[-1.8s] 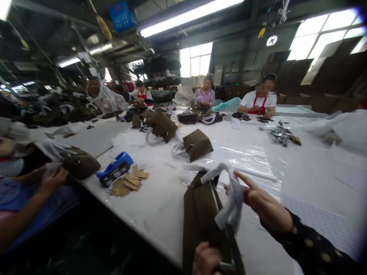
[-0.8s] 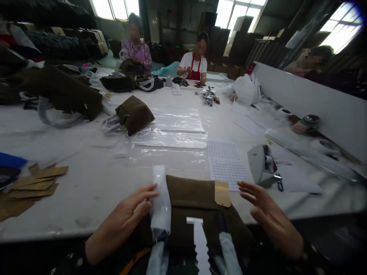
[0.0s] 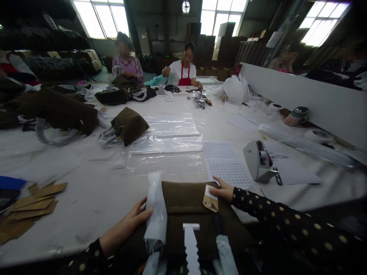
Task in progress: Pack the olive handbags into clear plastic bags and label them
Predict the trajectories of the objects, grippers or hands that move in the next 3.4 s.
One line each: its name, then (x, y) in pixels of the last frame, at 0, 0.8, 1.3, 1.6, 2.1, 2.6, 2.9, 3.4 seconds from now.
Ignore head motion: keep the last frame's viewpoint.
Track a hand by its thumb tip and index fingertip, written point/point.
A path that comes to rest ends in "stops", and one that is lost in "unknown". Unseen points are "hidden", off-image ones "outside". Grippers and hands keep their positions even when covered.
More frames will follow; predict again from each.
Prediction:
olive handbag with wrapped handles: (188, 220) (173, 196) (169, 183) (162, 177) (164, 167) stops
clear plastic bag: (167, 145) (167, 145) (167, 145) (167, 145) (167, 144) (163, 134) (168, 136) (169, 133)
left hand: (151, 206)/(151, 198) (148, 196)/(141, 180) (168, 184)/(167, 167) (137, 172)/(141, 166) (146, 160)/(143, 163) (144, 153)/(147, 152) (145, 155)/(142, 157) (144, 147)/(141, 152)
right hand: (208, 191)/(209, 179) (191, 178)/(195, 161) (170, 185)/(168, 170) (183, 175)/(180, 157) (181, 157)/(183, 160) (188, 146)/(180, 142) (193, 149)/(190, 151) (195, 143)/(196, 146)

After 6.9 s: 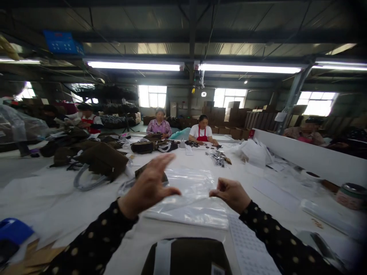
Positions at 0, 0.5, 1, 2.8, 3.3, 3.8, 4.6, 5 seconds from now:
clear plastic bag: (192, 187) (185, 203) (190, 214) (188, 207) (187, 197) (185, 200) (176, 204) (175, 216)
left hand: (175, 188)/(172, 160) (148, 172)/(152, 168) (155, 200)/(154, 204) unknown
right hand: (210, 192)/(221, 194) (215, 200)/(213, 204) (226, 203)/(225, 207) (243, 178)/(248, 177) (225, 181)/(241, 184) (208, 210)/(208, 209) (209, 206)/(212, 209) (203, 236)/(208, 224)

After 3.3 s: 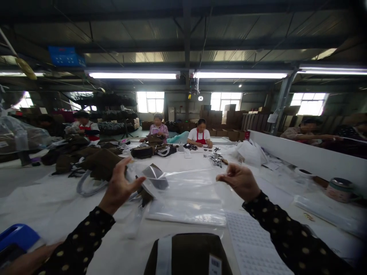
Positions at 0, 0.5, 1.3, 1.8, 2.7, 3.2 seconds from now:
clear plastic bag: (183, 191) (182, 194) (175, 200) (174, 211) (187, 235) (183, 258)
left hand: (146, 177)/(135, 159) (165, 182)/(165, 184) (133, 217)/(135, 220) (129, 238)/(131, 247) (138, 273)/(138, 269) outside
right hand: (216, 175)/(230, 178) (203, 203)/(203, 202) (205, 200)/(208, 203) (201, 229)/(204, 217) (227, 231)/(233, 232) (223, 235)/(226, 228)

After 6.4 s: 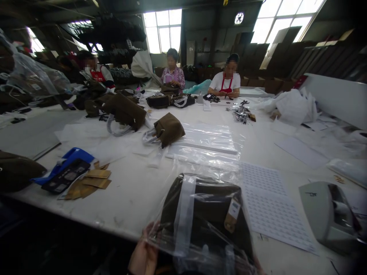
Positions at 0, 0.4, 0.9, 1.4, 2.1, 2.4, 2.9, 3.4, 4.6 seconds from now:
olive handbag with wrapped handles: (205, 222) (208, 213) (211, 202) (208, 197) (208, 187) (213, 186) (195, 195) (206, 191) (205, 189)
clear plastic bag: (204, 218) (208, 207) (220, 183) (213, 174) (209, 171) (217, 170) (206, 176) (212, 182) (212, 186)

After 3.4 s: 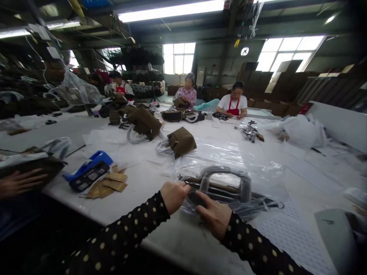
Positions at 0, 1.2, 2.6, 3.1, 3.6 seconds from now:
black scissors: hidden hidden outside (295, 246) (191, 211)
left hand: (190, 191)/(188, 192) (178, 179)/(177, 182) unknown
right hand: (204, 216)/(197, 212) (200, 218)/(198, 207) outside unknown

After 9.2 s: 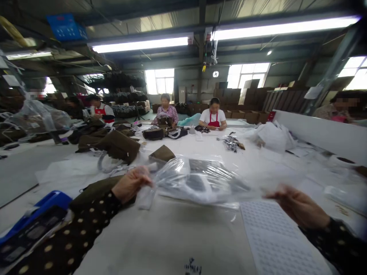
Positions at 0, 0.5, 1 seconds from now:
olive handbag with wrapped handles: (200, 180) (206, 225) (220, 221)
clear plastic bag: (200, 182) (206, 251) (226, 233)
left hand: (148, 178)/(149, 175) outside (244, 258)/(253, 262)
right hand: (276, 192)/(274, 196) outside outside

